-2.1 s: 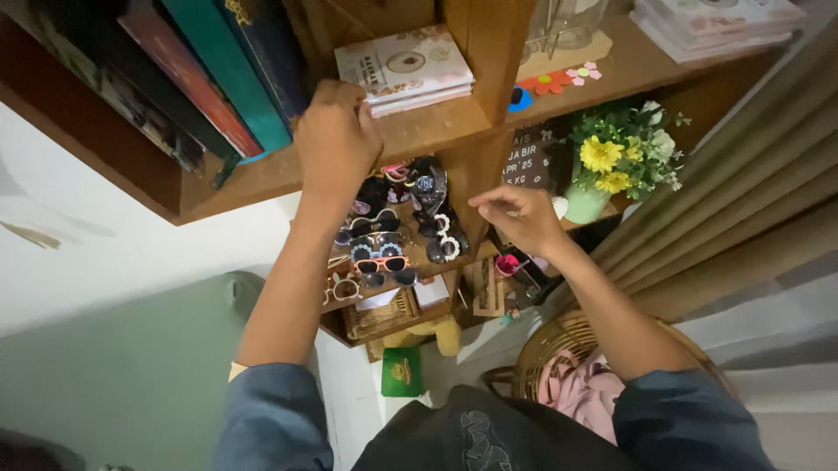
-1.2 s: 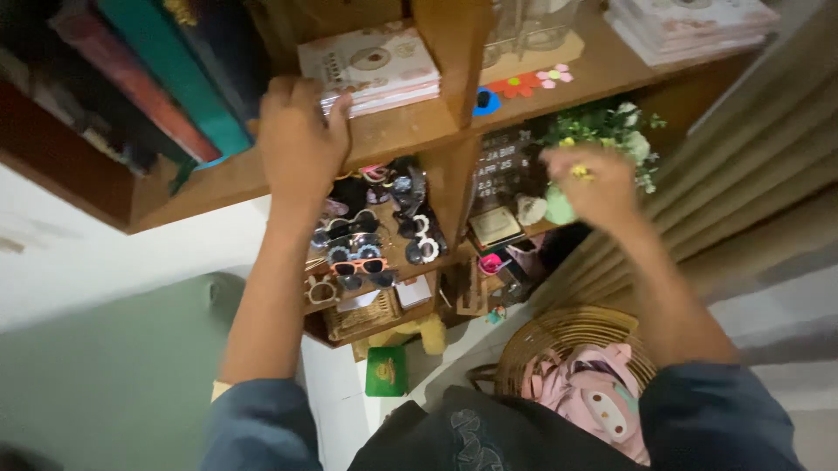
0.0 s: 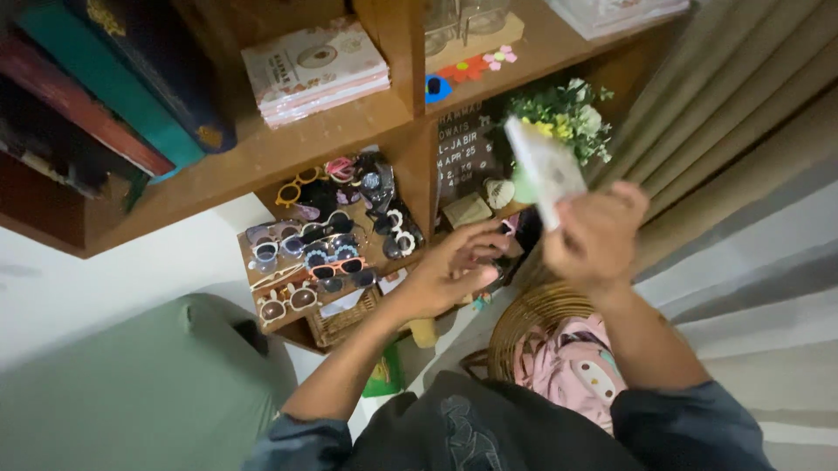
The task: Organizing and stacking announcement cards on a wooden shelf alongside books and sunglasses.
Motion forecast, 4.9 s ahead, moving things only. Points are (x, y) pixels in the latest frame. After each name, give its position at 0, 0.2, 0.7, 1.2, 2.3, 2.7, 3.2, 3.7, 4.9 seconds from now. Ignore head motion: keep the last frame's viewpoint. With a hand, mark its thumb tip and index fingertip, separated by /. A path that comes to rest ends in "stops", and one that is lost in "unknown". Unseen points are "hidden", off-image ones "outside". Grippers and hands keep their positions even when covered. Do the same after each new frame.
floral announcement card: (546, 170) (512, 227) (435, 250) (391, 261) (348, 214) (288, 85) (286, 53) (284, 49) (291, 39)
left hand: (496, 275)/(499, 227) (480, 262)/(488, 230) (390, 275)/(399, 256) (346, 288)/(354, 267) (305, 258)/(273, 236) (255, 147)/(219, 105) (251, 99)/(228, 84) (245, 98)/(215, 69) (254, 105)/(246, 78)
right hand: (558, 221)/(559, 211) (497, 277)/(501, 265) (491, 249)/(508, 211) (450, 283)/(441, 261) (417, 225)/(410, 229) (385, 83)/(370, 98) (371, 113)/(376, 77) (324, 134)/(324, 94) (317, 125)/(320, 89)

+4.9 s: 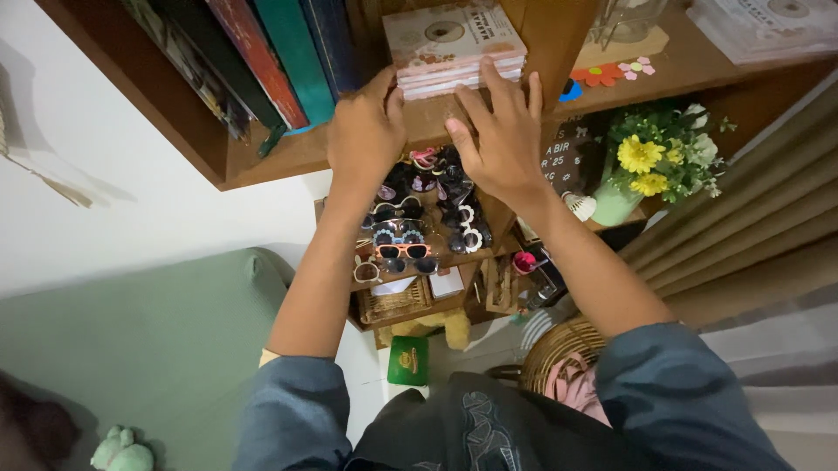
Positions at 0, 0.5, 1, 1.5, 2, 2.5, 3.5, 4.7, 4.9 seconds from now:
floral announcement card: (778, 13) (778, 13) (778, 13) (778, 13) (778, 13) (778, 13) (807, 72) (503, 268) (479, 272)
left hand: (398, 92)/(397, 66) (399, 98)/(396, 64) (401, 119)/(389, 68) (398, 131)/(400, 73) (409, 122)/(394, 68) (413, 115)/(394, 67) (508, 313)/(518, 307) (460, 301)/(466, 288) (447, 305)/(452, 294)
right hand: (452, 122)/(462, 88) (453, 123)/(462, 93) (460, 150)/(476, 110) (467, 152)/(476, 114) (469, 161)/(476, 114) (560, 166)/(555, 163) (803, 115)/(787, 95) (583, 284)/(568, 262) (561, 291)/(531, 283)

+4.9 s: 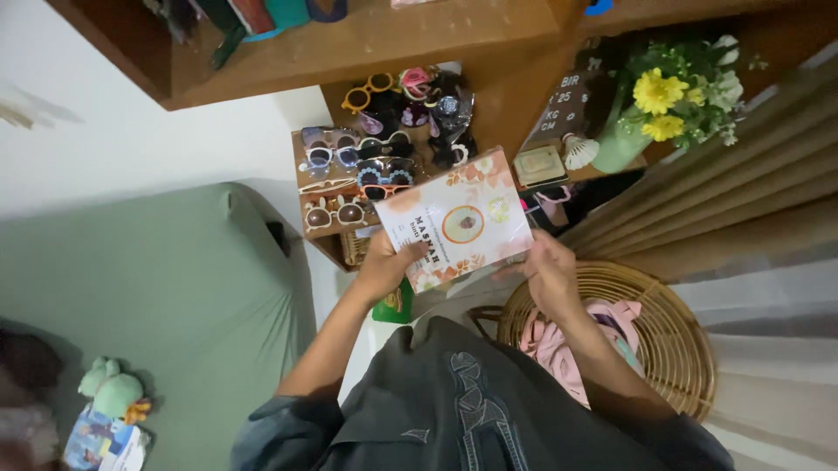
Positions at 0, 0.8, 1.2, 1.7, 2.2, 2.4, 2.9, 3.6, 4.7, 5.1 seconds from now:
floral announcement card: (454, 220) (459, 221) (461, 228) (454, 235) (479, 220) (475, 217) (480, 108) outside outside outside
left hand: (422, 250)/(429, 239) (427, 230)/(418, 187) (431, 235)/(430, 196) (428, 235)/(429, 197) (417, 230)/(424, 217) (412, 231)/(420, 221) (398, 208)/(400, 193) outside outside outside
right hand: (544, 241)/(513, 231) (492, 278)/(477, 278) (505, 250)/(498, 231) (497, 256)/(488, 241) (504, 251)/(500, 231) (504, 250)/(501, 234) (520, 169)/(511, 158) outside outside outside

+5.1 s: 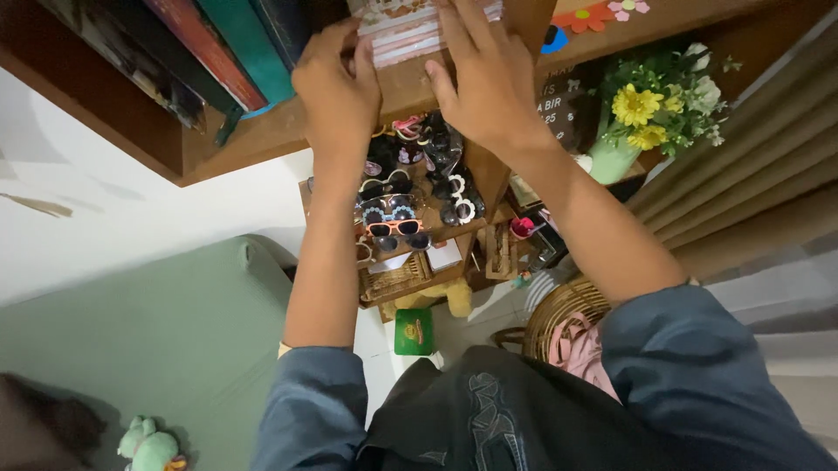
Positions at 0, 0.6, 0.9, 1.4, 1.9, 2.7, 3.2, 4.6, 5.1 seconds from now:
floral announcement card: hidden hidden hidden hidden hidden outside (753, 120) (492, 255) (501, 273)
left hand: (364, 40)/(356, 21) (418, 187)/(421, 184) (449, 312)/(464, 304) (449, 305)/(460, 309) (473, 302)/(478, 297) (466, 294)/(469, 288) (504, 294)/(510, 285) (445, 275)/(427, 254) (457, 296)/(438, 261)
right hand: (432, 67)/outside (564, 173)/(560, 140) (607, 235)/(587, 220) (646, 216)/(616, 248) (623, 222)/(615, 202) (766, 33)/outside (711, 187)/(737, 174) (524, 271)/(529, 273) (527, 289)/(546, 258)

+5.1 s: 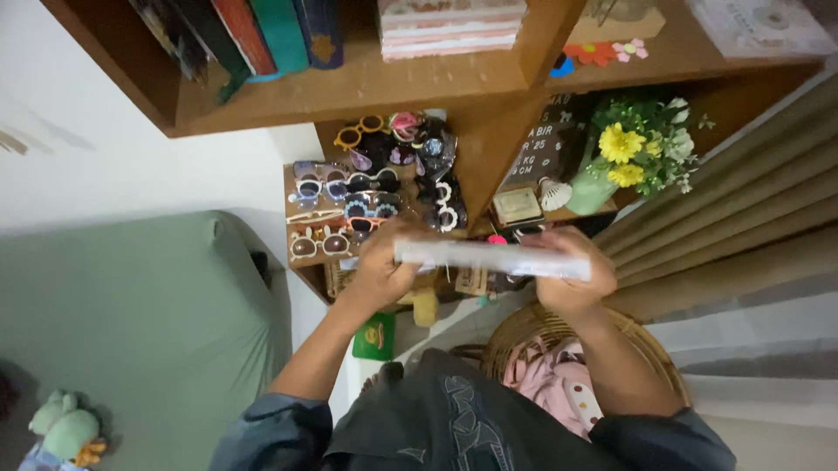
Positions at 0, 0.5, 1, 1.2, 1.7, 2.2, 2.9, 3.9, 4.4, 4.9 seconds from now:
floral announcement card: (492, 258) (463, 123) outside outside outside outside outside outside stops
floral announcement card: (759, 22) (759, 22) (759, 22) (759, 22) (759, 22) (759, 22) (759, 22) (799, 25) (819, 40) (702, 168)
left hand: (445, 276)/(432, 238) (396, 142)/(396, 142) (398, 32)/outside (411, 30)/(392, 8) (408, 9)/outside (406, 24)/outside (419, 36)/outside (487, 287)/(493, 277) (491, 284)/(495, 275) (503, 268)/(509, 266)
right hand: (517, 274)/(541, 246) (521, 191)/(558, 134) (511, 17)/outside (491, 53)/outside (442, 64)/outside (445, 38)/outside (450, 44)/outside (732, 81)/(774, 43) (769, 79)/(778, 65) (700, 239)/(710, 226)

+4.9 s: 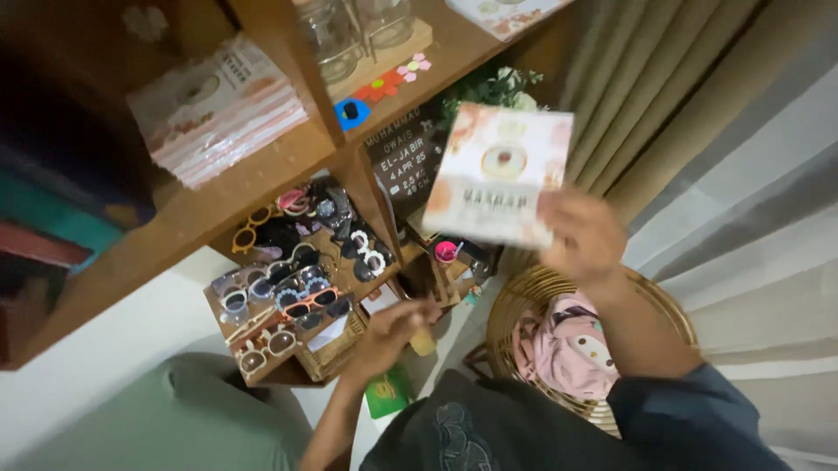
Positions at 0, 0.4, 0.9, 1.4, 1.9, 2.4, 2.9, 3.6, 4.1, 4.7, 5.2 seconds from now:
floral announcement card: (499, 174) (410, 278) (361, 297) (305, 326) (306, 326) (308, 322) (317, 318) (318, 316) (274, 364) (277, 368) (253, 320)
left hand: (421, 320)/(431, 309) (398, 299)/(409, 275) (371, 323)/(376, 303) (332, 339)/(338, 315) (333, 338)/(339, 318) (336, 332)/(337, 314) (342, 331)/(344, 311) (344, 324)/(342, 303) (325, 327)/(311, 305) (300, 334)/(295, 313) (276, 332)/(274, 313)
right hand: (552, 219)/(547, 209) (475, 306)/(471, 306) (442, 304)/(432, 272) (401, 325)/(386, 290) (401, 325)/(389, 290) (406, 323)/(393, 290) (411, 321)/(397, 290) (410, 321)/(397, 288) (367, 382)/(346, 377) (377, 339)/(365, 329) (385, 253)/(378, 244)

